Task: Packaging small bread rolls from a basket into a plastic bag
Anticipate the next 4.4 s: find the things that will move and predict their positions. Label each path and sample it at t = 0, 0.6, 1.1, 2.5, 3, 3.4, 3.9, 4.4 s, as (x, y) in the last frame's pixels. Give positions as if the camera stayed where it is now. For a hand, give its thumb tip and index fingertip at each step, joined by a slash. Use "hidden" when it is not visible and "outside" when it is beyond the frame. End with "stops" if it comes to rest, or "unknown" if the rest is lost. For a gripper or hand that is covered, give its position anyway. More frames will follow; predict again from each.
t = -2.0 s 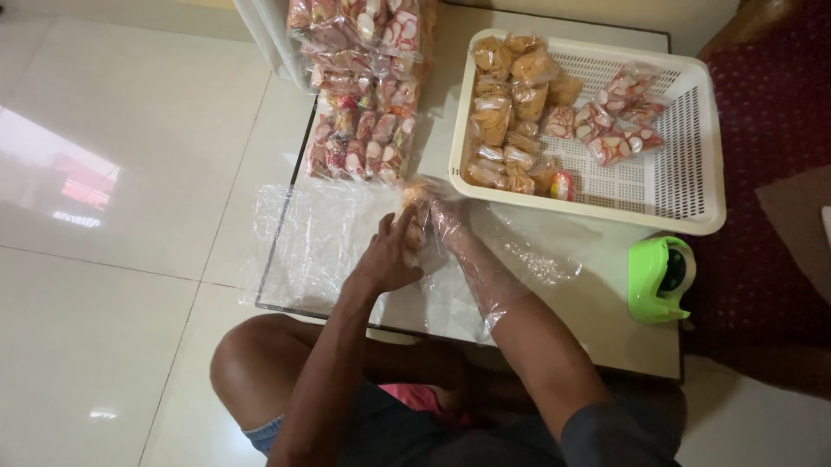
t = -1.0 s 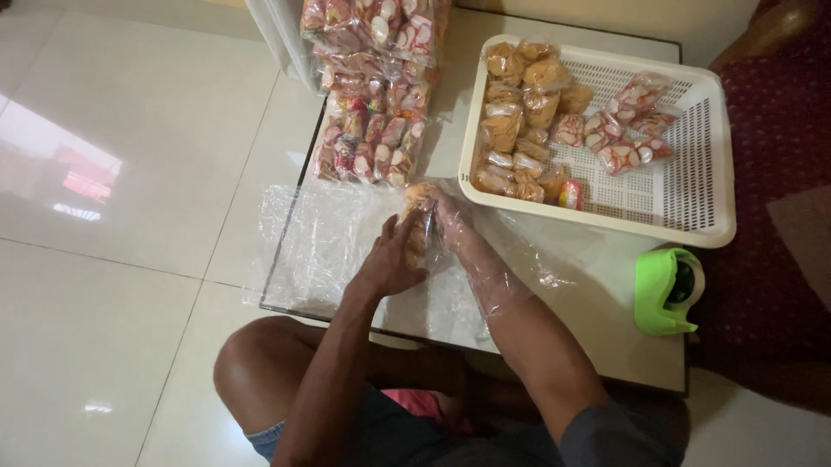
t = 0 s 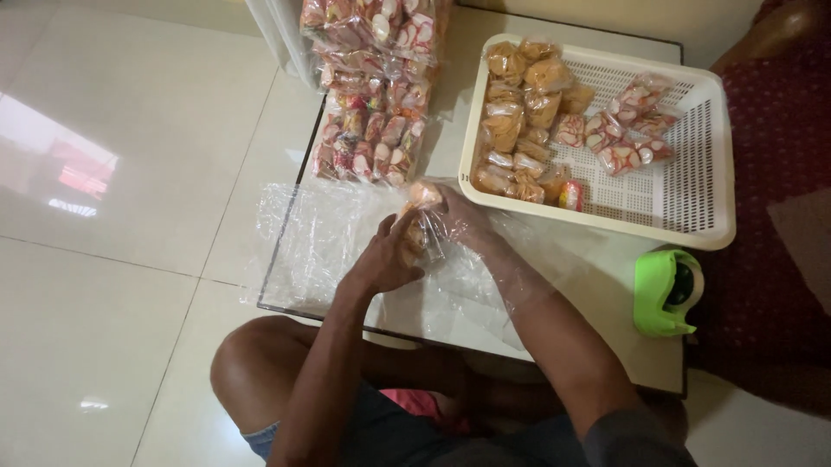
row of wrapped bread rolls: (418, 221) (413, 224) (404, 220) (408, 224) (419, 216) (415, 215) (427, 197) (433, 187)
left hand: (421, 277)/(416, 212) (397, 267)/(381, 229) (394, 266)/(378, 239) (383, 270)/(378, 223) (391, 265)/(387, 237) (390, 258)/(382, 210) (433, 228)/(438, 195) (430, 223)/(435, 196)
right hand: (423, 213)/(430, 191) (423, 228)/(433, 189) (463, 217)/(418, 187) (433, 235)/(431, 208) (408, 251)/(424, 208) (422, 237)/(435, 200) (439, 246)/(433, 207) (474, 266)/(475, 239)

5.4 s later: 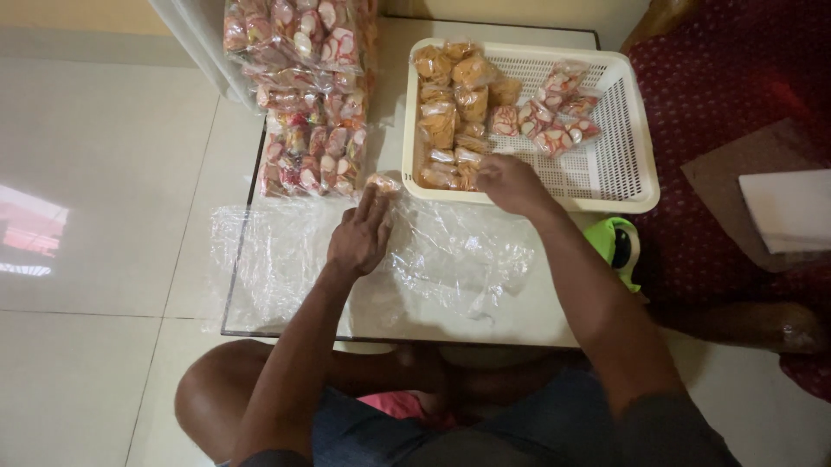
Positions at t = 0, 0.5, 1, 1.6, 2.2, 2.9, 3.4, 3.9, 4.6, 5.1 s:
row of wrapped bread rolls: (383, 188) (381, 189) (381, 189) (381, 188) (380, 189) (382, 186) (382, 187) (383, 192) (379, 206) (372, 220)
wrapped bread roll: (469, 158) (469, 158) (469, 158) (468, 169) (544, 172) (488, 257) (410, 253) (403, 259) (402, 266) (404, 250)
left hand: (386, 227)/(386, 201) (387, 226)/(385, 198) (385, 227)/(384, 200) (385, 226)/(385, 200) (384, 227)/(383, 199) (386, 225)/(384, 199) (385, 223)/(385, 199) (388, 222)/(388, 202) (356, 215)/(341, 190) (355, 265)/(331, 265)
right hand: (478, 187)/(479, 175) (460, 190)/(472, 180) (476, 185)/(475, 178) (472, 184)/(472, 173) (568, 163)/(552, 169) (489, 276)/(486, 248) (411, 260)/(407, 242) (403, 267)/(399, 239) (405, 261)/(396, 254) (413, 235)/(409, 237)

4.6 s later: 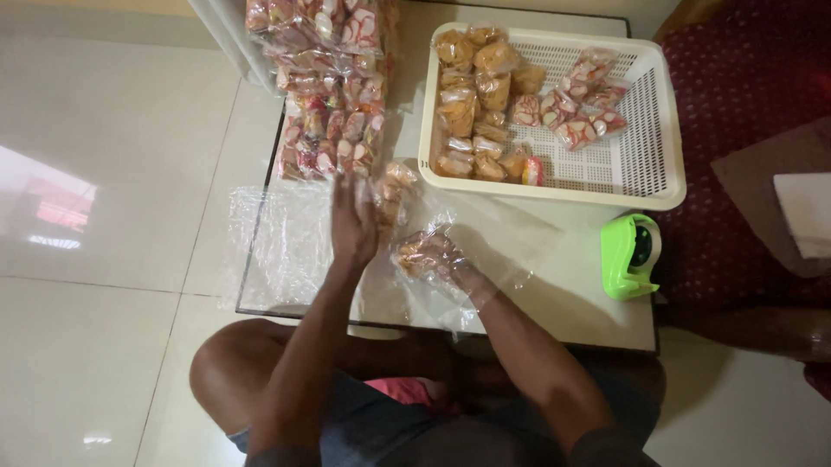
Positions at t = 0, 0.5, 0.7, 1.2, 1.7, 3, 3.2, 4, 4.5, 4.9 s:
clear plastic bag: (448, 246) (442, 250) (443, 249) (449, 249) (447, 248) (424, 241) (424, 247) stops
wrapped bread roll: (413, 256) (416, 240) (427, 225) (409, 240) (396, 241) (381, 241) (369, 238) (352, 226) stops
left hand: (369, 202)/(355, 177) (367, 253)/(343, 252) (372, 251)/(346, 249) (381, 247)/(364, 237) (378, 252)/(357, 236) (461, 307)/(464, 302) (469, 312)/(466, 312) (464, 330)/(461, 324) (450, 332)/(451, 324) (455, 338)/(456, 327)
right hand: (417, 251)/(408, 244) (426, 225)/(421, 227) (433, 217)/(432, 219) (407, 256)/(400, 227) (401, 243)/(401, 219) (391, 260)/(397, 249) (382, 262)/(383, 246) (371, 252)/(363, 238) (390, 245)/(385, 239) (396, 240)/(393, 221)

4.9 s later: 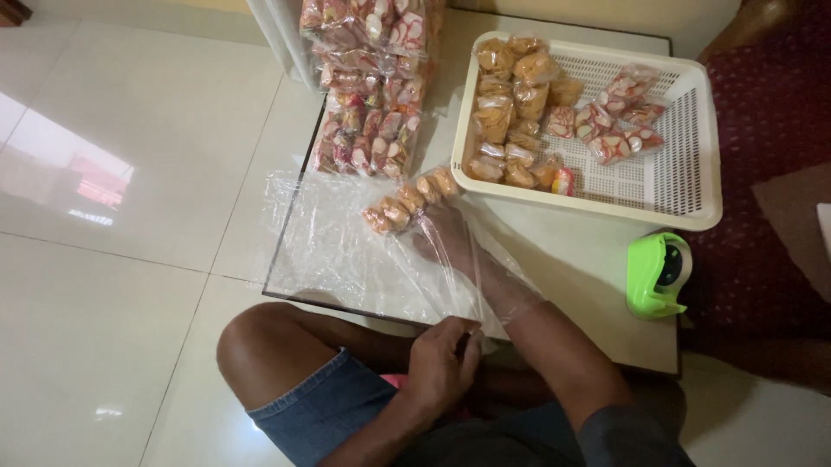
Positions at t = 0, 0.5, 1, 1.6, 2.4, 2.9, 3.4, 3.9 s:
wrapped bread roll: (486, 170) (486, 170) (486, 170) (486, 170) (486, 170) (482, 166) (485, 165) (560, 188)
left hand: (476, 341)/(477, 330) (477, 342)/(480, 328) (470, 335)/(477, 312) (489, 332)/(494, 320) (484, 330)/(488, 320) (482, 330)/(485, 321) (483, 329)/(485, 321) (493, 317)/(491, 313)
right hand: (420, 240)/(418, 221) (447, 232)/(431, 211) (471, 280)/(470, 239) (573, 297)/(566, 295) (482, 180)/(479, 162) (483, 179)/(490, 175) (492, 168)/(494, 163) (581, 167)/(558, 170)

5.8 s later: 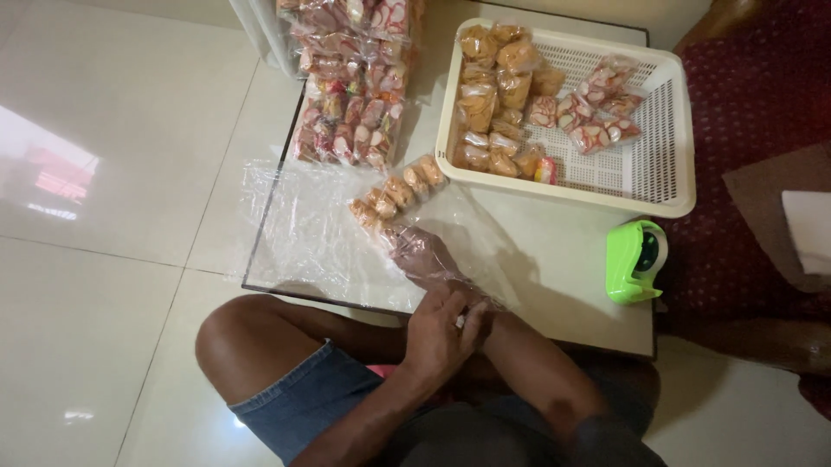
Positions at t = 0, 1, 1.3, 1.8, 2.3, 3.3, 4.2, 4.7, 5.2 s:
pair of wrapped bread rolls: (503, 158) (503, 158) (503, 158) (503, 158) (503, 158) hidden (493, 150) (509, 142) (562, 206)
left hand: (482, 308)/(478, 305) (477, 315)/(473, 306) (474, 314)/(466, 313) (473, 313)/(465, 313) (471, 311)/(467, 311) (479, 312)/(473, 312) (468, 313)/(463, 314) (466, 312)/(461, 312) (473, 287)/(453, 303)
right hand: (411, 237)/(405, 248) (401, 267)/(411, 233) (399, 262)/(401, 235) (430, 296)/(427, 264) (527, 312)/(515, 309) (482, 169)/(487, 146) (481, 171)/(484, 142) (509, 161)/(522, 119) (561, 222)/(564, 172)

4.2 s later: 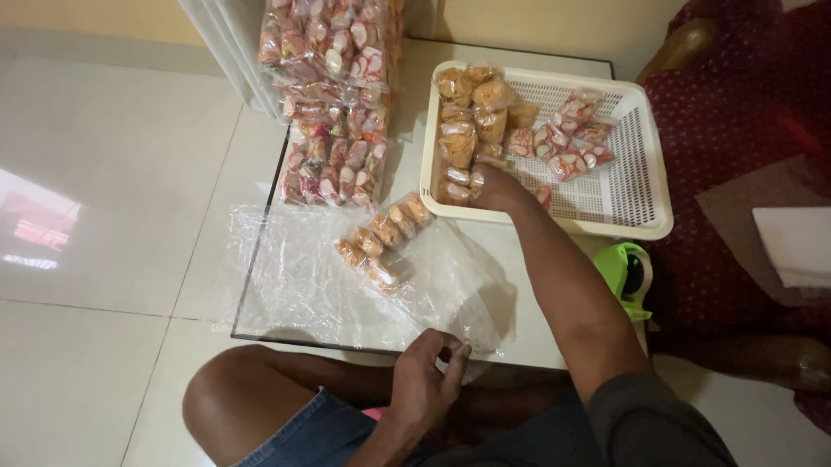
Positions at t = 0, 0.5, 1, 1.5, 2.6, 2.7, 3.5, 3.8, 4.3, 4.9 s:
pair of wrapped bread rolls: (478, 183) (493, 175) (548, 239) (504, 390) (421, 256) (421, 255) (397, 262) stops
left hand: (464, 351)/(459, 352) (463, 350)/(457, 350) (468, 325)/(449, 341) (469, 325)/(458, 326) (475, 352)/(473, 344) (474, 352)/(472, 346) (473, 358)/(473, 342) (477, 357)/(475, 343) (474, 357)/(473, 344) (466, 353)/(466, 332)
right hand: (467, 204)/(469, 176) (494, 194)/(504, 152) (549, 254)/(547, 205) (532, 405)/(480, 338) (438, 252)/(441, 241) (394, 270)/(434, 240) (398, 285)/(411, 249) (408, 269)/(404, 250) (410, 268)/(412, 242) (436, 308)/(434, 273)

